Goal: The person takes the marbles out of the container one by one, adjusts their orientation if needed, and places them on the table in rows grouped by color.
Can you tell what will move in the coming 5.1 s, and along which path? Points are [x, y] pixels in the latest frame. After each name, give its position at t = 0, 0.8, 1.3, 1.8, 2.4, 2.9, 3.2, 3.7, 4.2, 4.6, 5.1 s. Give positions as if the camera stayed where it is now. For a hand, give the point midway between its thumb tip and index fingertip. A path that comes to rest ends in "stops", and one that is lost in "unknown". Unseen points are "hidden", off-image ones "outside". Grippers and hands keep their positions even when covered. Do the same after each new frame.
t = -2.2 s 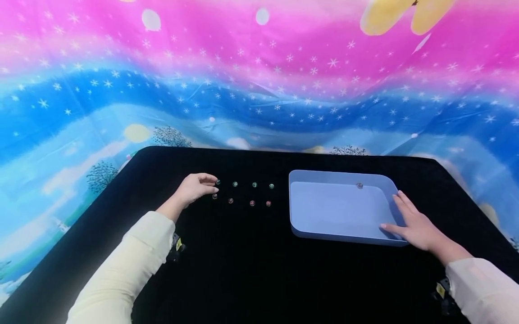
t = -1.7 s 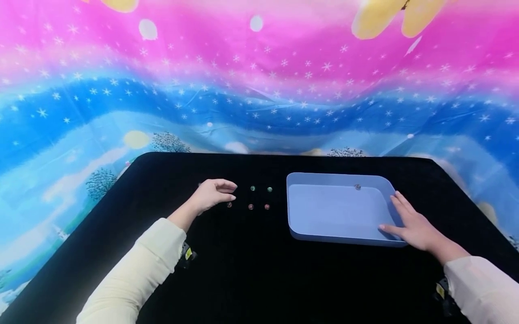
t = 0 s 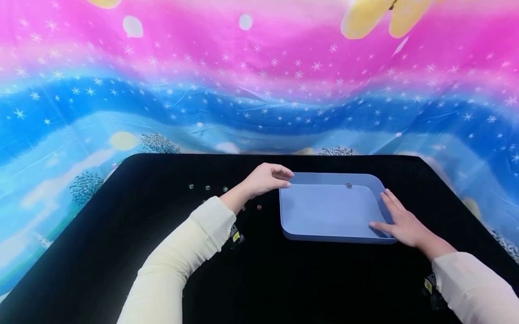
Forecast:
left hand: [295, 181] [315, 175] [332, 169] [342, 169] [347, 173] [354, 178] [356, 181] [361, 187] [361, 190] [356, 190] [346, 188]

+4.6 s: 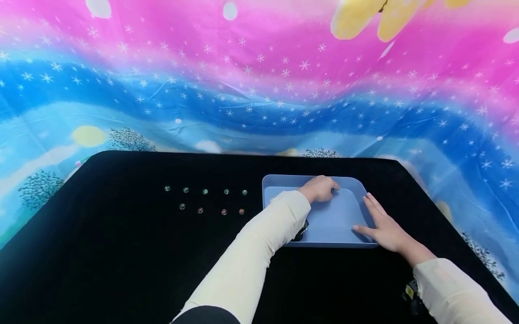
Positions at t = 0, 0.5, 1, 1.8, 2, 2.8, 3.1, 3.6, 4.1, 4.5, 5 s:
brownish glass marble: [333, 191] [330, 191] [331, 191] [335, 185] [334, 185] [295, 179] [277, 178] [249, 181] [220, 183] [197, 186] [178, 188]
left hand: [340, 193] [330, 191] [334, 190] [342, 185] [340, 186] [300, 180] [282, 178] [254, 181] [223, 183] [202, 186] [181, 188]

